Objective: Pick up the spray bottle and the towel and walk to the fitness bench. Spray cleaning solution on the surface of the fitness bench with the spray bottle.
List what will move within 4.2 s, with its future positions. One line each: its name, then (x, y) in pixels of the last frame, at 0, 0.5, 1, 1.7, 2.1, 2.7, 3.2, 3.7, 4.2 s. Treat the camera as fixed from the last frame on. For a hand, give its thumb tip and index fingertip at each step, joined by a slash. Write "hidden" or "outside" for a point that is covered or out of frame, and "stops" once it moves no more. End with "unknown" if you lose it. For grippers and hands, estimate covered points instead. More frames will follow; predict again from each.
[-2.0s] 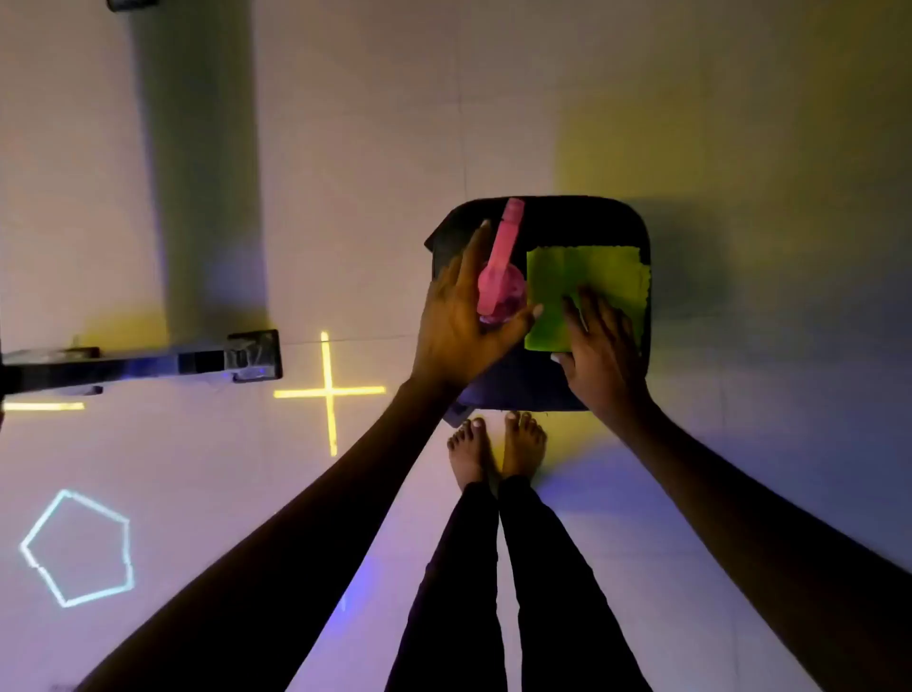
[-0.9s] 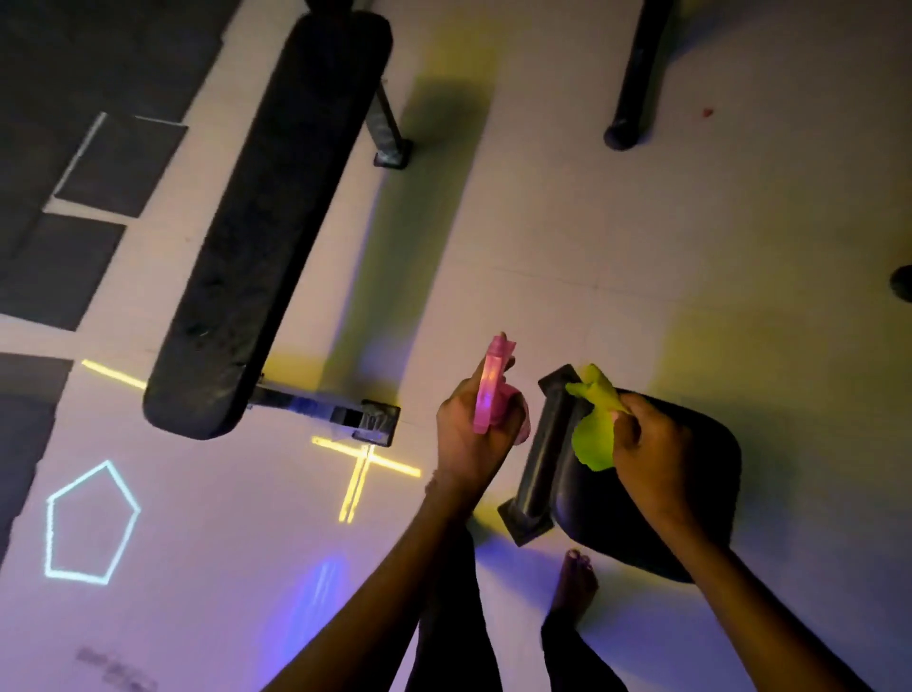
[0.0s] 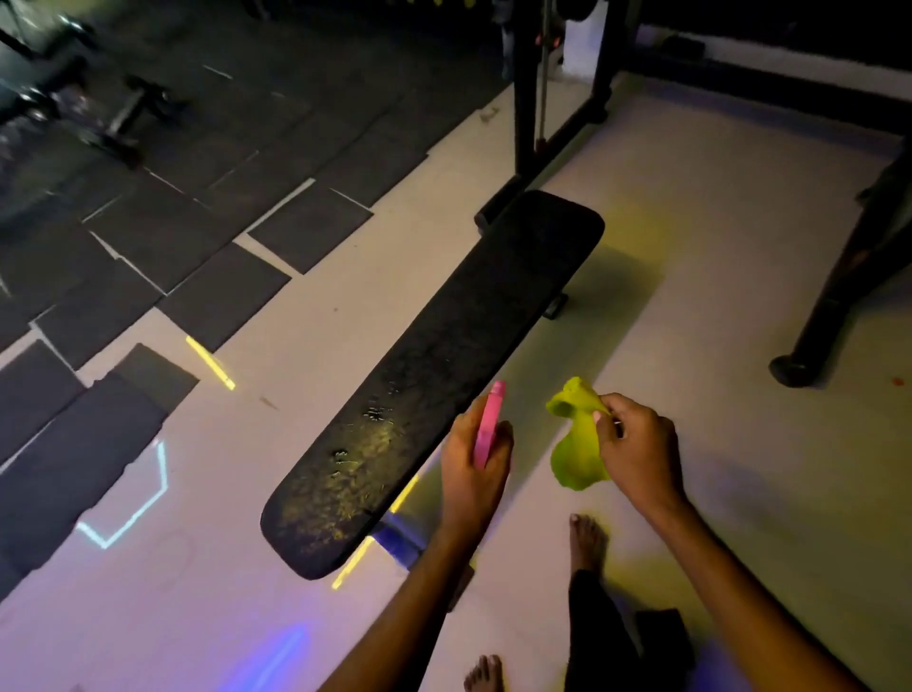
pink spray bottle: (490, 427) (455, 337) (415, 321) (424, 373) (417, 467) (431, 533) (452, 470) (453, 445) (411, 366)
yellow-green towel: (577, 434) (514, 318) (444, 290) (472, 335) (478, 325) (478, 325) (478, 325) (478, 325) (470, 333)
left hand: (505, 423)/(499, 386) (457, 297)/(447, 281) (411, 283)/(398, 269) (405, 336)/(395, 324) (371, 435)/(362, 431) (378, 504)/(380, 502) (412, 434)/(426, 445) (421, 393)/(432, 409) (392, 306)/(393, 312)
right hand: (600, 417)/(596, 421) (519, 278)/(513, 277) (453, 265)/(446, 264) (450, 338)/(448, 332) (401, 423)/(377, 405) (384, 475)/(353, 451) (426, 409)/(404, 380) (453, 377)/(435, 349) (483, 338)/(462, 334)

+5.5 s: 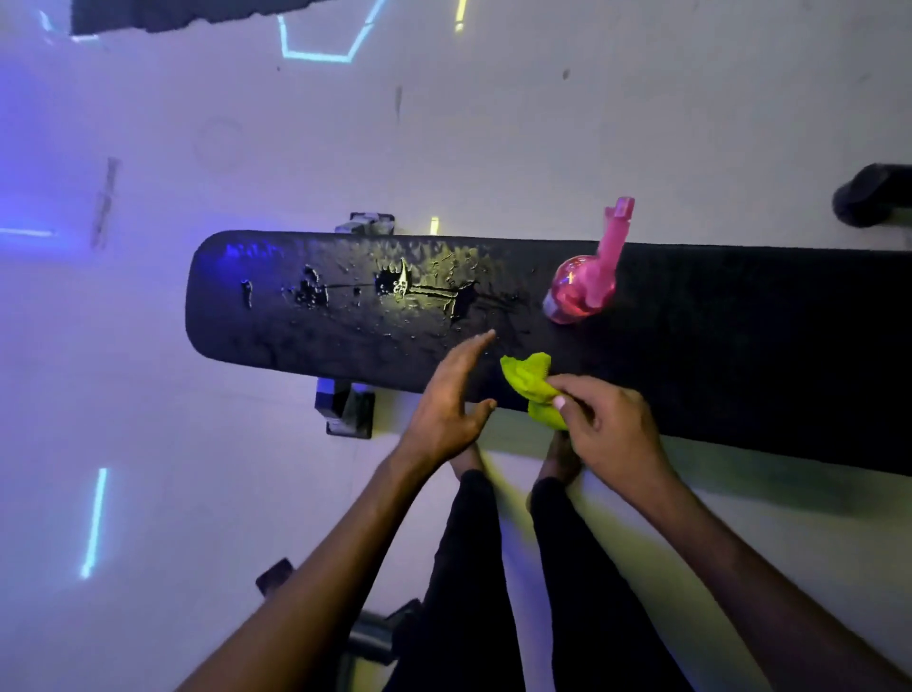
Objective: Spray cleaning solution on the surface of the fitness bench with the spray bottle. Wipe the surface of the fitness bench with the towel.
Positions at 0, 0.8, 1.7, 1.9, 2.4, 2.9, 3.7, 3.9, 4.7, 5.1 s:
yellow-green towel: (534, 385) (258, 285) (272, 298) (277, 273) (239, 316) (342, 263) (317, 275) (288, 278) (346, 316) (294, 310)
left hand: (491, 404)/(487, 334) (209, 340)/(219, 316) (264, 286)/(222, 269) (272, 269)/(248, 234) (233, 299)/(194, 284) (331, 262)/(307, 229) (301, 303)/(285, 265) (272, 300)/(248, 267) (355, 328)/(321, 297) (299, 320)/(271, 291)
right hand: (562, 399)/(544, 381) (274, 309)/(250, 292) (292, 324)/(300, 260) (295, 325)/(302, 260) (285, 330)/(292, 263) (357, 333)/(375, 270) (389, 357)/(410, 291) (370, 354)/(386, 289) (377, 365)/(389, 296) (343, 339)/(352, 270)

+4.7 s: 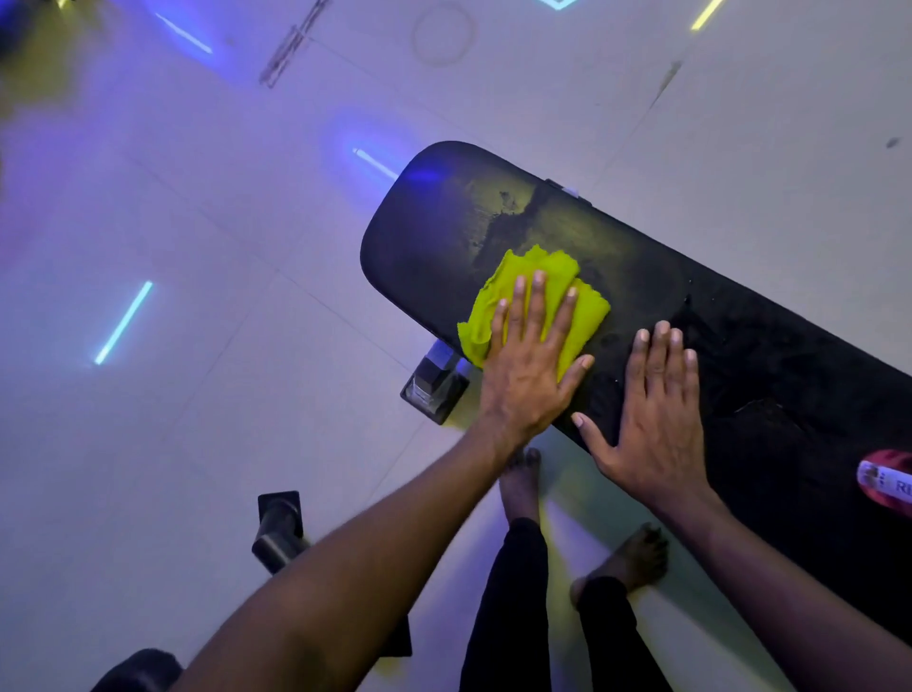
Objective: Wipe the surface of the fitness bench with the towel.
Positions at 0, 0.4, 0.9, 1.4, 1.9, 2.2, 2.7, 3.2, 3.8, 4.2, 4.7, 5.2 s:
yellow-green towel: (534, 308) (481, 269) (465, 227) (507, 225) (618, 284) (704, 314) (608, 363) (559, 355) (628, 323) (578, 267) (563, 254) (575, 249)
left hand: (580, 348)/(558, 287) (515, 300)/(498, 247) (494, 254)/(487, 203) (557, 231)/(550, 179) (676, 311)/(680, 252) (771, 350)/(782, 292) (663, 411)/(665, 352) (610, 401)/(605, 343) (648, 362)/(654, 304) (637, 283)/(637, 233) (618, 296)/(606, 235) (628, 272)/(630, 222)
right hand: (579, 406)/(650, 334) (555, 352)/(621, 276) (551, 352)/(614, 280) (610, 393)/(684, 327) (676, 461)/(768, 406) (691, 482)/(783, 431) (687, 505)/(778, 447) (686, 511)/(781, 453) (656, 437)/(747, 376) (649, 425)/(738, 364) (642, 417)/(725, 356) (657, 434)/(742, 378)

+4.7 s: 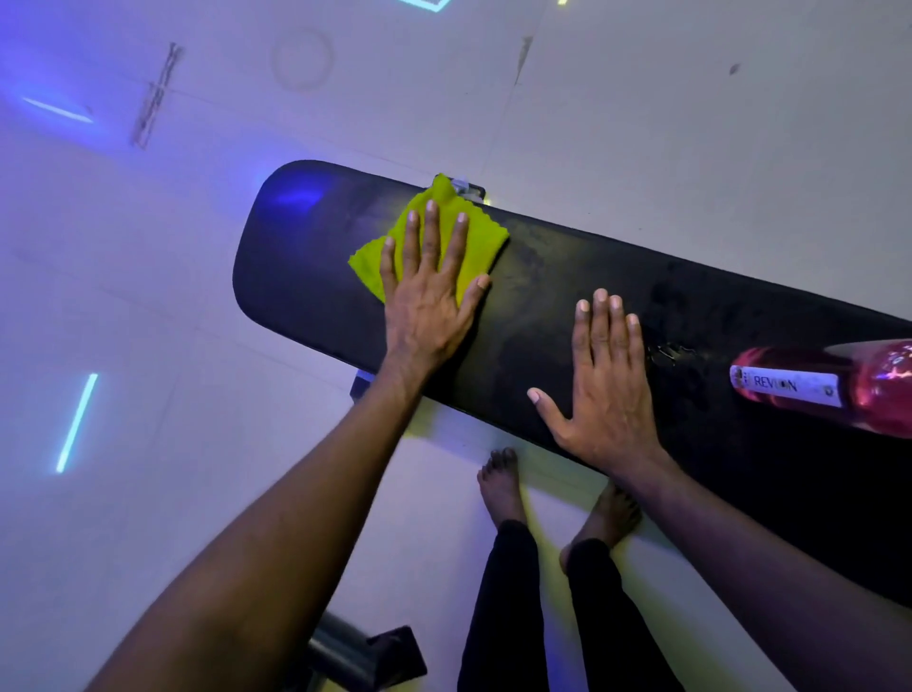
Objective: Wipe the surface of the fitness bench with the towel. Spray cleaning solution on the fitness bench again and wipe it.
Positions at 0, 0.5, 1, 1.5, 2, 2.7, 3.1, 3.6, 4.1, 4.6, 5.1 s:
pink spray bottle: (852, 385) (852, 385) (852, 385) (852, 385) (852, 385) (852, 385) (852, 385) (834, 321) (881, 444) outside (904, 544)
yellow-green towel: (429, 245) (440, 238) (573, 262) (590, 360) (628, 437) (622, 378) stops
left hand: (480, 272)/(455, 218) (483, 248)/(472, 200) (618, 292)/(608, 234) (609, 412)/(637, 370) (663, 503)/(685, 457) (695, 434)/(683, 372) (839, 470)/(776, 316) outside outside outside outside
right hand: (534, 381)/(590, 304) (552, 393)/(610, 320) (625, 459)/(692, 392) (653, 490)/(721, 420) (686, 520)/(754, 441) (703, 513)/(782, 440) (778, 497)/(794, 459) (848, 491)/(911, 453) outside outside outside

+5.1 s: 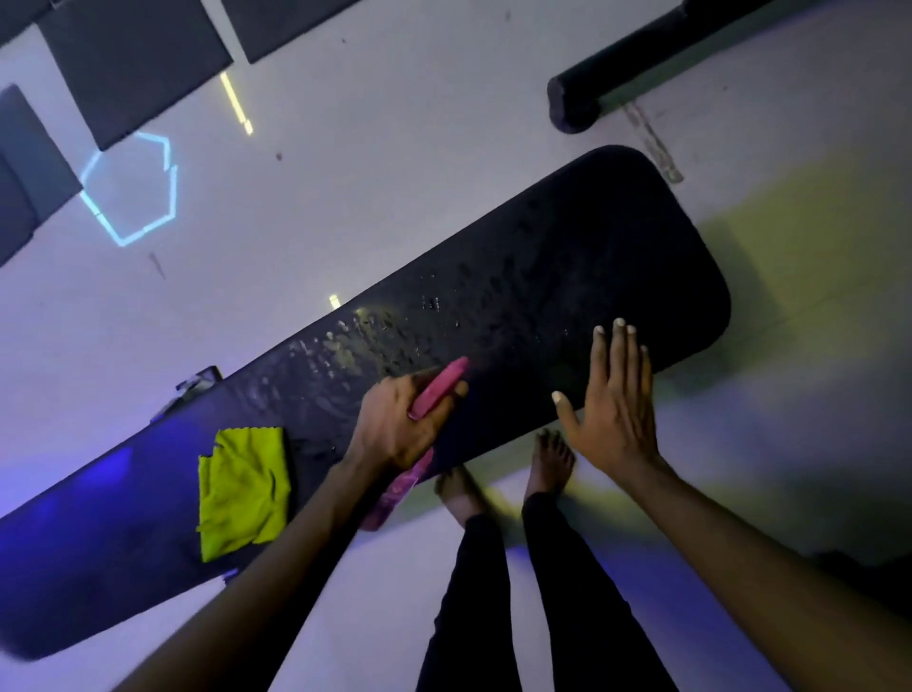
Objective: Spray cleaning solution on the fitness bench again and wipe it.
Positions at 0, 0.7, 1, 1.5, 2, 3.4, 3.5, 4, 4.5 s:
pink spray bottle: (416, 439) (301, 514) (262, 548) (107, 531) (98, 512) (90, 558) stops
yellow-green towel: (242, 489) (242, 489) (242, 489) (242, 489) (238, 484) (303, 445) (360, 419) (650, 265) (640, 248)
left hand: (464, 383)/(455, 365) (288, 476)/(296, 471) (209, 518)/(225, 511) outside outside (244, 482)/(246, 460) (273, 443)/(277, 421) (543, 180)/(566, 177) (523, 224)/(541, 209)
right hand: (558, 393)/(605, 330) (427, 450)/(449, 381) (347, 469)/(353, 399) (237, 537)/(228, 475) (255, 531)/(227, 495) (336, 425)/(329, 414) (417, 407)/(408, 387) (765, 306)/(756, 281) (647, 342)/(647, 329)

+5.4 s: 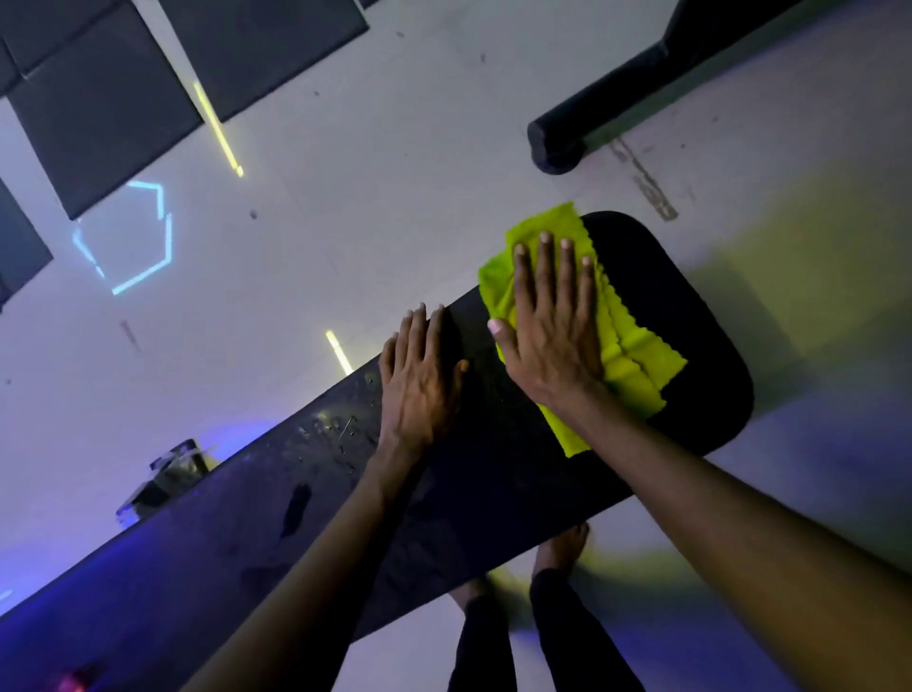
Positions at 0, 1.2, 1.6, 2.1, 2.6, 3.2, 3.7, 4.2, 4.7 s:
yellow-green towel: (577, 325) (554, 416) (471, 386) (393, 426) (534, 458) (418, 480) (298, 528) (339, 575) (226, 526)
left hand: (462, 355)/(431, 308) (342, 487)/(303, 432) (317, 495)/(277, 446) (300, 505)/(264, 458) (352, 518)/(315, 468) (270, 569)/(234, 525) (203, 615)/(161, 578) (208, 639)/(168, 597) (168, 659)/(122, 626)
right hand: (497, 311)/(535, 246) (528, 412)/(533, 369) (429, 417)/(458, 351) (369, 471)/(358, 416) (503, 514)/(531, 467) (361, 481)/(390, 424) (297, 575)/(266, 526) (301, 613)/(313, 549) (177, 558)/(193, 490)

